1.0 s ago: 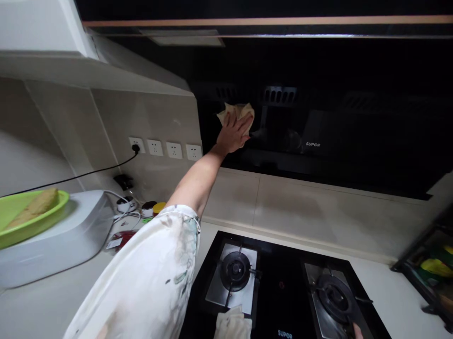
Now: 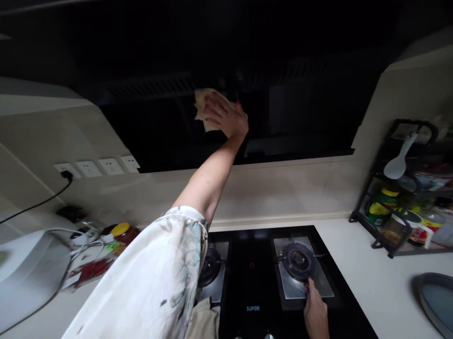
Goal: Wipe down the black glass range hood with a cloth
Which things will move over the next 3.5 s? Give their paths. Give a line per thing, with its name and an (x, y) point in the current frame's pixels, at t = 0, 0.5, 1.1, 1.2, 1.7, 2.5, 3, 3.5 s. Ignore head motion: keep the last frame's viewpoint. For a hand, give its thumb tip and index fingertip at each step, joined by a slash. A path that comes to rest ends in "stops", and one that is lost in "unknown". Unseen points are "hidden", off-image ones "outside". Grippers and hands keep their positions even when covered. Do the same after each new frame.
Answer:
beige cleaning cloth: (208, 107) (283, 110) (206, 130) (190, 140) (213, 150) (325, 137) (301, 139) hidden
left hand: (236, 102)/(213, 98) (291, 135)/(301, 115) (223, 146)/(219, 129) (210, 146)/(197, 133) (233, 145)/(221, 141) (334, 144)/(337, 134) (304, 141)/(304, 132) unknown
right hand: (310, 295)/(305, 281) (307, 293)/(305, 278) (346, 295)/(350, 288) (343, 293)/(348, 289) (342, 294)/(347, 291) (336, 294)/(339, 288) stops

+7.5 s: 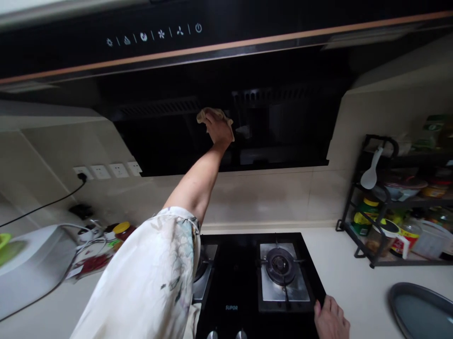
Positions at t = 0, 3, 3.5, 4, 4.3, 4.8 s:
beige cleaning cloth: (214, 119) hidden hidden (227, 103) (285, 97) (333, 117)

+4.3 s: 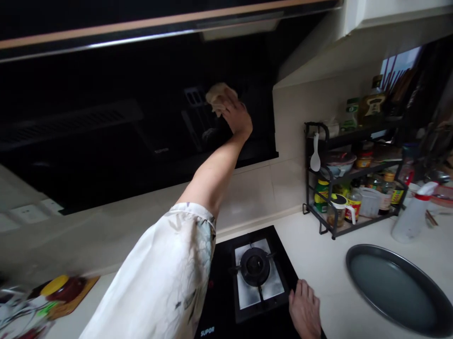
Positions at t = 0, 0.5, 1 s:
beige cleaning cloth: (220, 97) (273, 112) (283, 154)
left hand: (237, 105)/(224, 94) (277, 128)/(281, 117) (276, 157)/(285, 148)

